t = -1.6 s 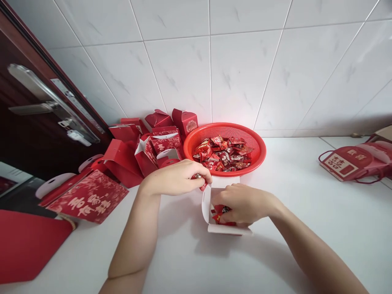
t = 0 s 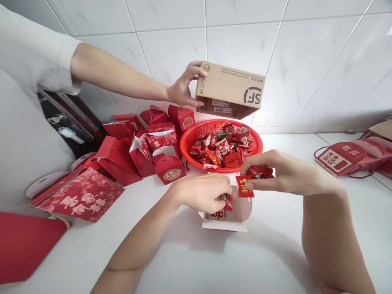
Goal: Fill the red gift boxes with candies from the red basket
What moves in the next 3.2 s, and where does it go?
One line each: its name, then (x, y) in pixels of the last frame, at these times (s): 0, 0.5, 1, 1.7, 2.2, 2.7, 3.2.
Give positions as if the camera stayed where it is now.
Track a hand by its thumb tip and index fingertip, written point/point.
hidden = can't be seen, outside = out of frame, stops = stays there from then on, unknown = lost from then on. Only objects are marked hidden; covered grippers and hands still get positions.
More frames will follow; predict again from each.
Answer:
handful of red and white wrapped candies: (250, 181) (252, 183) (245, 185) (252, 169) (252, 168) (245, 171) (234, 172)
left hand: (223, 201)/(230, 208) (214, 209)/(223, 215) (227, 204)/(223, 205) (222, 203)/(225, 208) (215, 206)/(221, 212) (218, 188)/(220, 191) (228, 178)/(219, 188)
right hand: (244, 185)/(247, 186) (246, 187)/(253, 190) (238, 189)/(247, 191) (239, 177)/(245, 179) (239, 178)/(244, 180) (244, 180)/(233, 176) (235, 167)/(235, 167)

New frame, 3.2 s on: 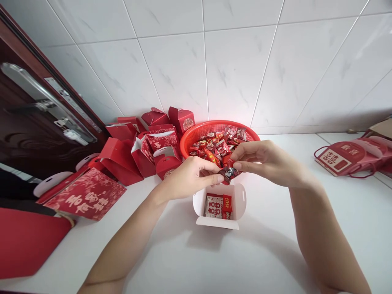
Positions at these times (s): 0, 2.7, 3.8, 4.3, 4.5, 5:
small red gift box with white interior and rounded flaps: (219, 205) (218, 241) (223, 233) (224, 231) (222, 227) (223, 224)
handful of red and white wrapped candies: (230, 171) (214, 242) hidden hidden hidden hidden
left hand: (225, 177)/(216, 187) (202, 233)/(175, 245) unknown
right hand: (231, 167)/(232, 166) (245, 209)/(247, 209) (236, 225)/(242, 202) (237, 222)/(240, 200) (233, 228)/(230, 208) (222, 232)/(226, 210)

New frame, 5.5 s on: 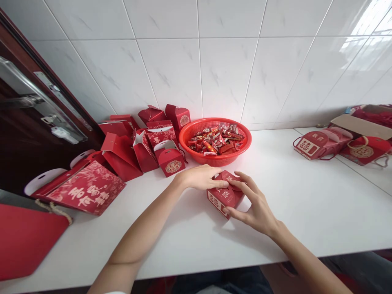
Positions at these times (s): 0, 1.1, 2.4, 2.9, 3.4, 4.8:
small red gift box with white interior and rounded flaps: (225, 194) (299, 150) (295, 145) stops
red floral gift box with gold characters: (87, 189) (87, 189) (87, 189) hidden hidden (222, 185)
left hand: (230, 184)/(219, 183) (224, 184)/(221, 176) (129, 122)/(132, 119) unknown
right hand: (225, 206)/(229, 182) (293, 150)/(305, 141) (257, 159)/(256, 152) (242, 172)/(235, 166) (240, 173)/(234, 166) (247, 176)/(240, 173)

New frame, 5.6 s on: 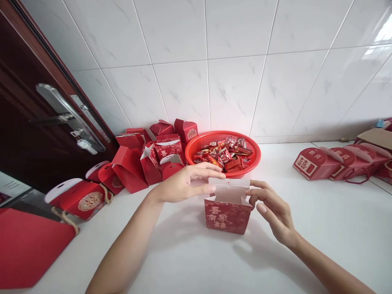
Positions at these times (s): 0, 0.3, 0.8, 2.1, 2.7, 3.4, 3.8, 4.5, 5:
pink and white candy packet: hidden hidden (226, 152) (223, 161) (224, 160) (225, 155) (217, 153) (218, 156) (218, 152)
left hand: (216, 188)/(226, 178) (210, 171)/(214, 162) (219, 143)/(217, 144) (231, 154)/(232, 159) (233, 158)/(232, 158) (229, 152)/(231, 154) (215, 141)/(216, 145) (212, 141)/(212, 144) (209, 140)/(208, 143)
right hand: (258, 202)/(246, 197) (265, 186)/(256, 186) (253, 163)/(249, 164) (229, 141)/(236, 153) (231, 142)/(232, 149) (233, 142)/(233, 147) (220, 157)/(224, 160) (219, 159)/(224, 165) (220, 160)/(218, 162)

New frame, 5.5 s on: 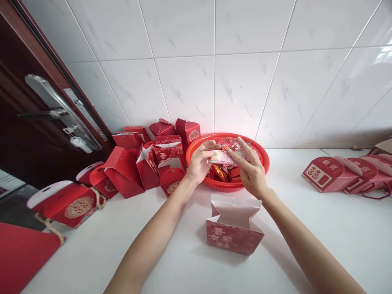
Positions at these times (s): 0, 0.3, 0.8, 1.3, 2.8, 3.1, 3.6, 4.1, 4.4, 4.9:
pink and white candy packet: (222, 157) (228, 154) (249, 147) (250, 149) (251, 151) (249, 149) (247, 148) (249, 147) (254, 146) (257, 146)
dark red candy packet with white lettering: hidden hidden hidden hidden (228, 161) (232, 156) (235, 155) (239, 152) (244, 151) (247, 150)
left hand: (214, 152)/(215, 144) (221, 153)/(218, 147) (216, 168)/(227, 163) (216, 170)/(222, 166) (224, 168)/(222, 172) (229, 157)/(229, 158) (235, 159)/(235, 158) (232, 158)/(234, 158) (223, 176)/(223, 182) (209, 156)/(215, 153)
right hand: (242, 161)/(225, 149) (232, 160)/(228, 147) (246, 149)/(245, 150) (244, 156)/(246, 153) (245, 150)/(245, 152) (241, 150)/(243, 151) (235, 154)/(239, 152) (239, 150)/(240, 150) (243, 149)/(246, 148) (246, 149)/(250, 150)

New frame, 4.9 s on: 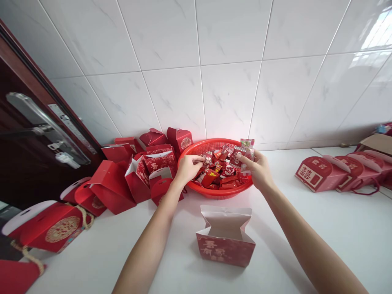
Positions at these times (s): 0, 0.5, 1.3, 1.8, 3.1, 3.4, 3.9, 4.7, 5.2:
pink and white candy packet: (247, 151) (246, 151) (244, 151) (242, 151) (239, 150) (238, 150) (235, 152) (235, 152) (231, 153)
dark red candy packet with white lettering: (238, 156) (238, 157) (236, 156) (234, 156) (230, 154) (229, 153) (228, 153) (227, 154) (226, 159)
left hand: (201, 164)/(207, 160) (195, 161)/(201, 154) (220, 171)/(221, 168) (221, 161)/(219, 158) (227, 169)/(224, 160) (228, 171)/(226, 160) (227, 168)/(226, 156) (228, 170)/(225, 157) (224, 159)/(225, 162)
right hand: (236, 155)/(240, 156) (235, 155)/(239, 156) (234, 156)/(237, 156) (232, 154)/(235, 156) (229, 157)/(229, 154) (228, 159)/(229, 154) (231, 156)/(229, 153) (227, 158)/(227, 154) (223, 162)/(224, 157)

